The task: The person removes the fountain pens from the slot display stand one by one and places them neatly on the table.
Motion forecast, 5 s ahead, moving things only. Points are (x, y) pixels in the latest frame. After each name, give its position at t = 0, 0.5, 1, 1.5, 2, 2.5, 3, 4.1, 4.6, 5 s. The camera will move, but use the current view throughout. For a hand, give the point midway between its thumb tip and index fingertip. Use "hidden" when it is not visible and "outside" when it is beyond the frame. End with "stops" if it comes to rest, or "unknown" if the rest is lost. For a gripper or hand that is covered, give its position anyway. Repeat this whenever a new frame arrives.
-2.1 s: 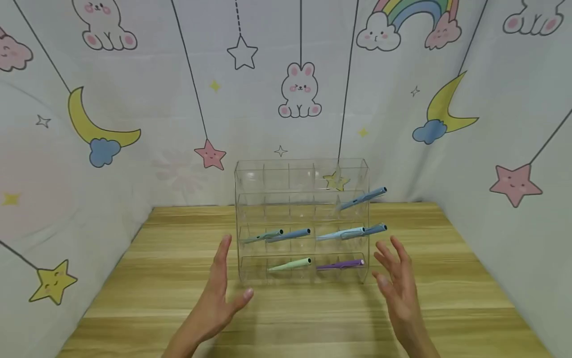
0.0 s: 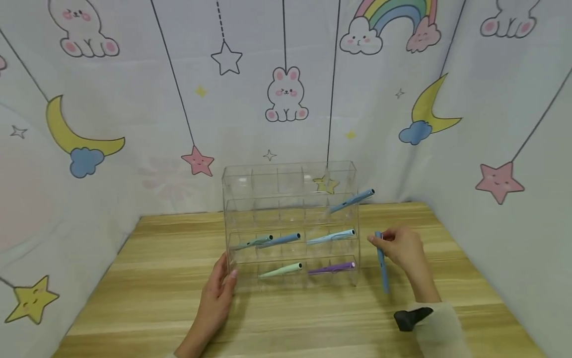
blue fountain pen: (382, 262) (373, 275) stops
blue fountain pen: (352, 201) (352, 201) (352, 201) (352, 201) (355, 199) (374, 191) (396, 205) (385, 275) (378, 270) (379, 267)
right hand: (367, 238) (359, 249) (361, 246) (371, 203) (359, 191) (383, 184) (396, 184) (373, 248) (369, 238) (342, 224)

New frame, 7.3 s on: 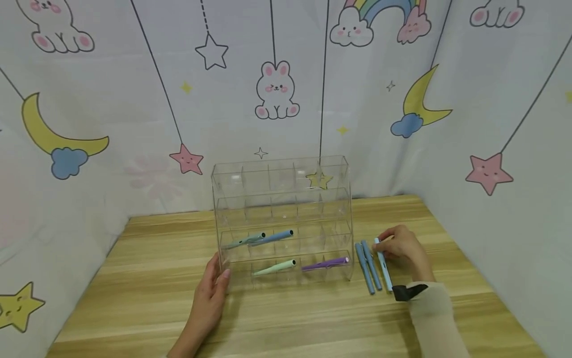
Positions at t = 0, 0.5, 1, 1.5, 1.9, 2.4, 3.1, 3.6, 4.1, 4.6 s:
purple fountain pen: (325, 264) (325, 264) (325, 265) (344, 230) (386, 217) (392, 243) (390, 260) (388, 265) stops
right hand: (369, 244) (366, 235) (336, 257) (350, 215) (386, 190) (382, 214) (375, 235) (374, 244) (357, 236) (365, 212)

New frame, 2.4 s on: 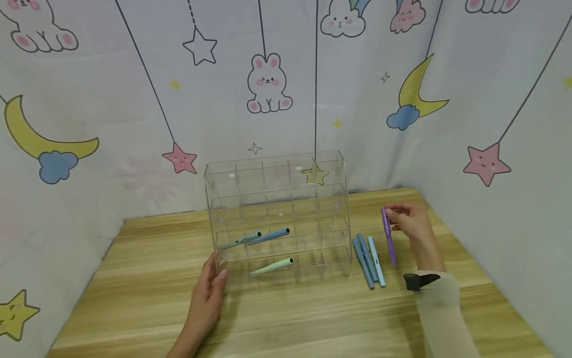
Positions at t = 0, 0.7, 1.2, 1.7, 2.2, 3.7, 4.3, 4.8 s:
purple fountain pen: (390, 238) (388, 255) (386, 260) stops
blue fountain pen: (268, 236) (268, 236) (268, 236) (268, 236) (268, 236) (339, 210) (363, 252) (361, 267)
right hand: (379, 209) (373, 230) (372, 239) (355, 232) (362, 207) (351, 193) (352, 222) (345, 235)

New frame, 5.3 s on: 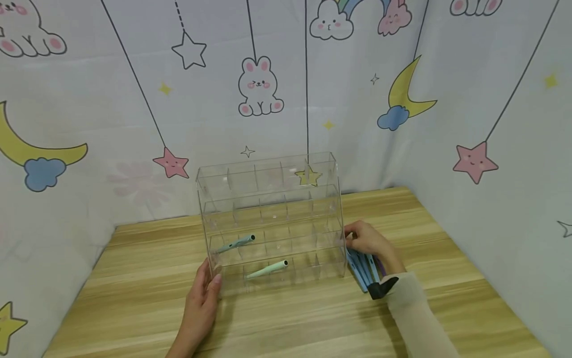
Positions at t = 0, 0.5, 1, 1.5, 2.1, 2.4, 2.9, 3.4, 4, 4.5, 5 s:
pale green fountain pen: (267, 270) (267, 270) (267, 270) (267, 270) (267, 270) (271, 269) (321, 236) (368, 218) (386, 239) (393, 256) (388, 259)
right hand: (337, 241) (339, 237) (345, 215) (315, 211) (273, 268) (278, 253) (323, 203) (360, 188) (369, 209) (369, 227) (366, 230)

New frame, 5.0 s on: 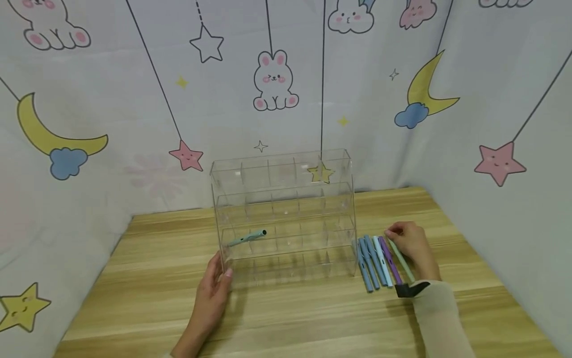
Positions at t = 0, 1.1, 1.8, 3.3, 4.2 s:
gray-green fountain pen: (247, 239) (247, 239) (250, 238) (395, 228) (408, 254)
right hand: (380, 230) (283, 217) (255, 237) (373, 198) (394, 227)

